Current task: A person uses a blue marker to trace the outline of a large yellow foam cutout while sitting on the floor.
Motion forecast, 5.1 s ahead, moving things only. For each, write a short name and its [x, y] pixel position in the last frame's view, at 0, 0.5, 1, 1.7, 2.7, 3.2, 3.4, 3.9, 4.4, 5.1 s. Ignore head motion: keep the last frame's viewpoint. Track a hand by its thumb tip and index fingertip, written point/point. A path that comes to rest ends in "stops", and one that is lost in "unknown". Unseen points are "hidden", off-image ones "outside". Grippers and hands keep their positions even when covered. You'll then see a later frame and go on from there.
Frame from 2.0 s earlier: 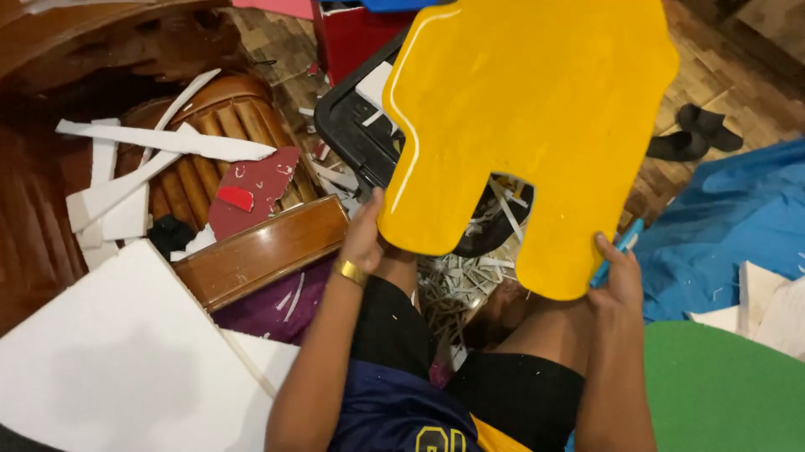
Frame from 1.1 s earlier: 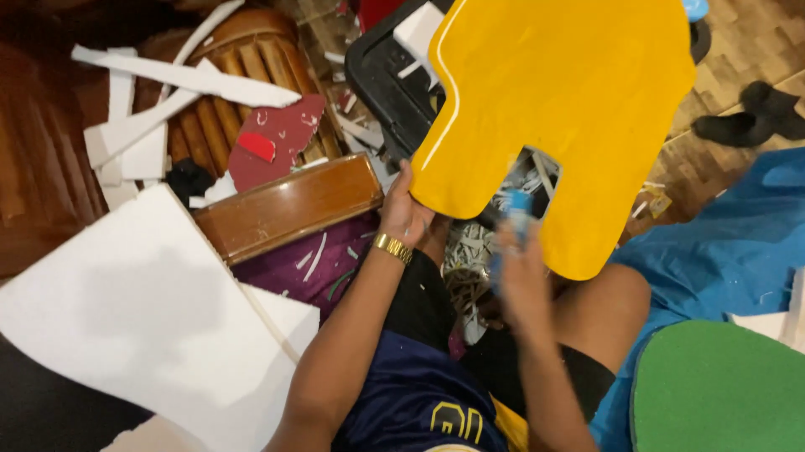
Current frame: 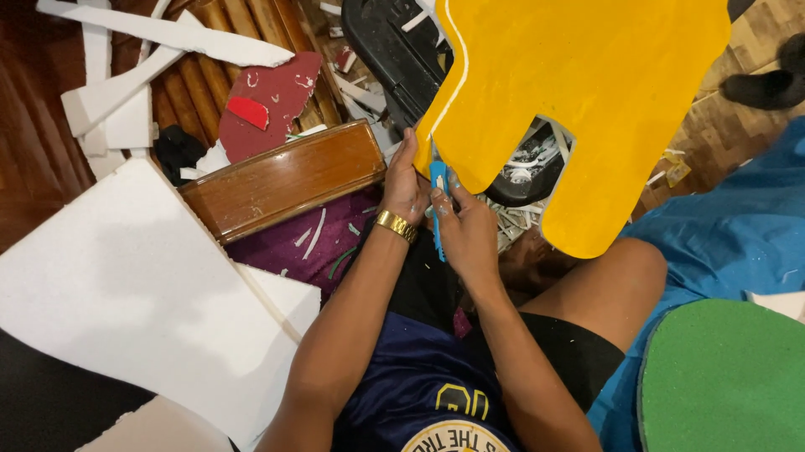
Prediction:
blue utility knife: [438, 198] [437, 198] [435, 202] [438, 191] [439, 185] [440, 188] [439, 187] [442, 187] [453, 182] [457, 176]
right hand: [438, 194]/[444, 178] [438, 195]/[446, 175] [435, 198]/[444, 181] [435, 200]/[444, 180] [440, 194]/[449, 176] [441, 198]/[449, 178] [440, 200]/[448, 179] [447, 201]/[454, 179] [460, 198]/[459, 174] [465, 185]/[460, 166]

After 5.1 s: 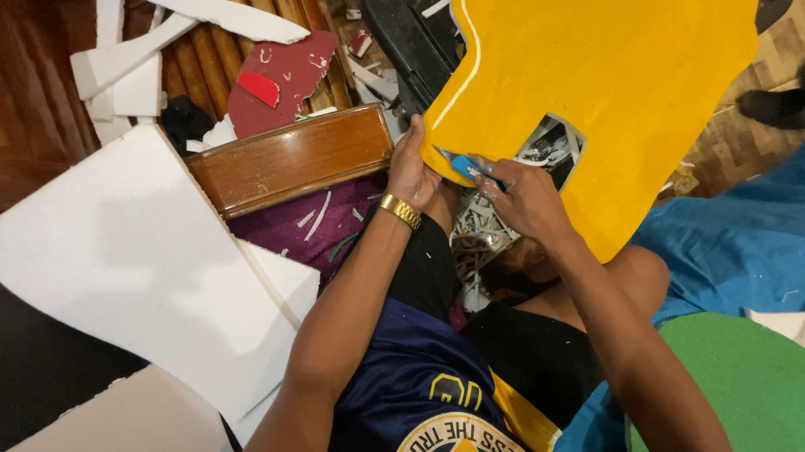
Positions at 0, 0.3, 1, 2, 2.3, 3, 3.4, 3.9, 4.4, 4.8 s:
large yellow foam cutout: [606, 50] [607, 51] [611, 52] [615, 55] [615, 55] [605, 55] [609, 43] [676, 42] [747, 53] [708, 24]
blue utility knife: [469, 169] [472, 168] [478, 167] [494, 177] [496, 181] [504, 170] [675, 257] [751, 237] [671, 232] [578, 216]
left hand: [413, 121]/[434, 121] [413, 120]/[433, 123] [413, 119]/[434, 121] [411, 120]/[431, 120] [408, 122]/[429, 122] [416, 123]/[432, 120] [410, 128]/[425, 119] [379, 87]/[405, 77] [396, 61]/[387, 29] outside
right hand: [477, 179]/[473, 159] [484, 179]/[477, 170] [491, 175]/[483, 169] [509, 183]/[500, 170] [511, 189]/[498, 174] [500, 170]/[499, 167] [638, 234]/[653, 227] [786, 203]/[756, 196] [707, 202]/[688, 189] [614, 197]/[600, 183]

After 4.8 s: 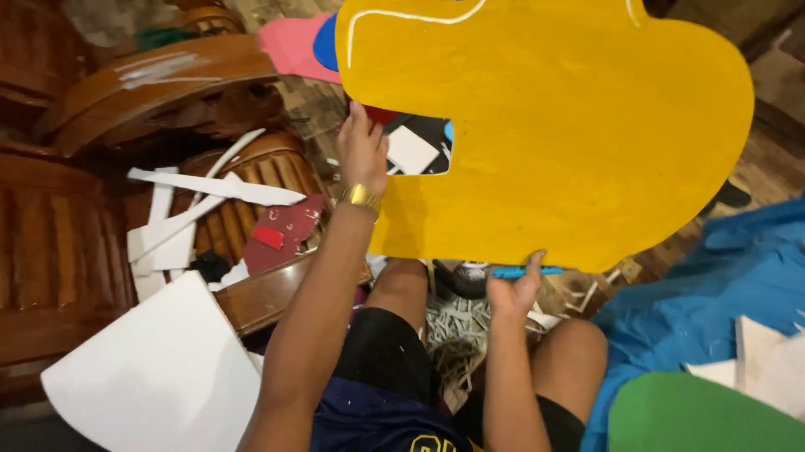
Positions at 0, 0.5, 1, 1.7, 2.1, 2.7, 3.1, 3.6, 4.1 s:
large yellow foam cutout: [553, 126] [494, 125] [455, 187] [530, 317] [502, 308] [493, 309] [494, 310] [495, 311] [490, 298]
blue utility knife: [523, 271] [492, 340] [600, 403] [498, 223] [423, 193] [407, 202] stops
left hand: [351, 100]/[353, 109] [289, 43]/[310, 39] [283, 62]/[303, 62] [386, 174]/[395, 173] [388, 182]/[393, 182] [392, 187]/[395, 185] [393, 189]/[394, 187] [397, 189]/[398, 189] [397, 180]/[399, 180]
right hand: [546, 252]/[534, 243] [501, 316]/[487, 311] [576, 395]/[578, 390] [499, 223]/[498, 212] [423, 198]/[431, 185] [408, 202]/[420, 196] [404, 199]/[417, 194] stops

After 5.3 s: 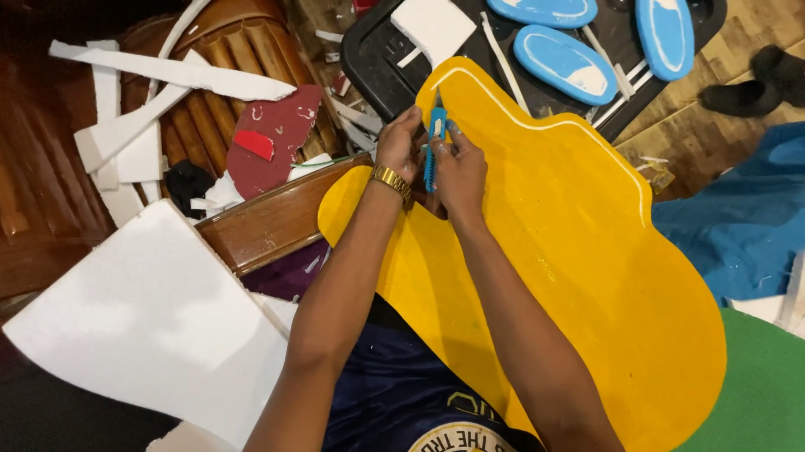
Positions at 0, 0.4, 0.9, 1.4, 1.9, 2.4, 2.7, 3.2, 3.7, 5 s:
blue utility knife: [434, 139] [430, 140] [429, 139] [427, 140] [425, 146] [427, 151] [429, 152] [434, 152] [439, 149] [459, 130]
right hand: [436, 141]/[448, 123] [434, 139]/[445, 125] [432, 139]/[444, 126] [430, 141]/[441, 129] [427, 148]/[439, 134] [428, 153]/[438, 140] [429, 155]/[436, 140] [438, 155]/[442, 139] [446, 154]/[447, 140] [476, 143]/[466, 127]

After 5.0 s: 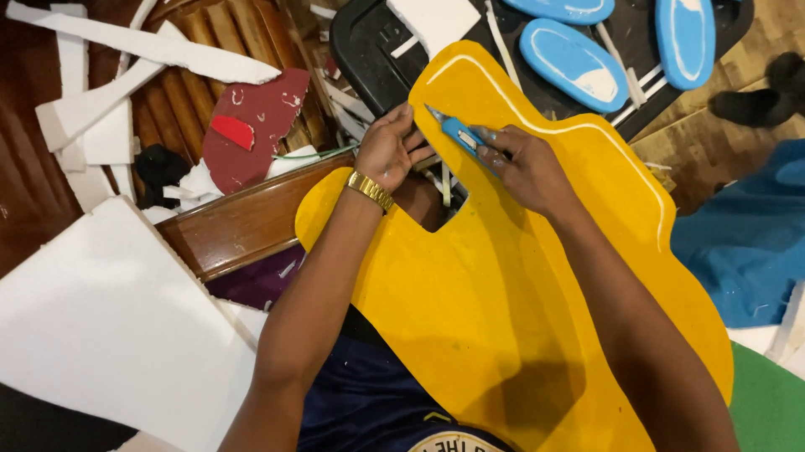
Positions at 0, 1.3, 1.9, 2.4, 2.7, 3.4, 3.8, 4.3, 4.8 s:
blue utility knife: [464, 137] [475, 141] [482, 145] [493, 152] [496, 156] [503, 162] [506, 168] [513, 175] [520, 182]
right hand: [481, 153]/[472, 134] [498, 156]/[485, 154] [510, 162]/[495, 145] [522, 169]/[507, 153] [525, 172]/[511, 159] [530, 180]/[516, 171] [534, 184]/[518, 172] [540, 191]/[521, 173] [546, 199]/[528, 180]

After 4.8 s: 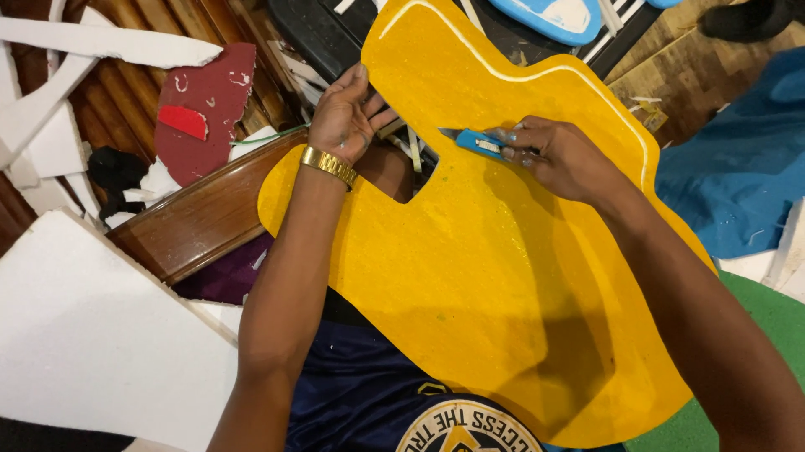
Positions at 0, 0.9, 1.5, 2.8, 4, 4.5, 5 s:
blue utility knife: [482, 144] [490, 168] [485, 181] [484, 192] [478, 204] [474, 211] [462, 226]
right hand: [511, 158]/[490, 141] [515, 186]/[500, 170] [506, 201]/[496, 180] [504, 214]/[497, 195] [491, 226]/[489, 207] [487, 233]/[485, 215] [469, 240]/[465, 230]

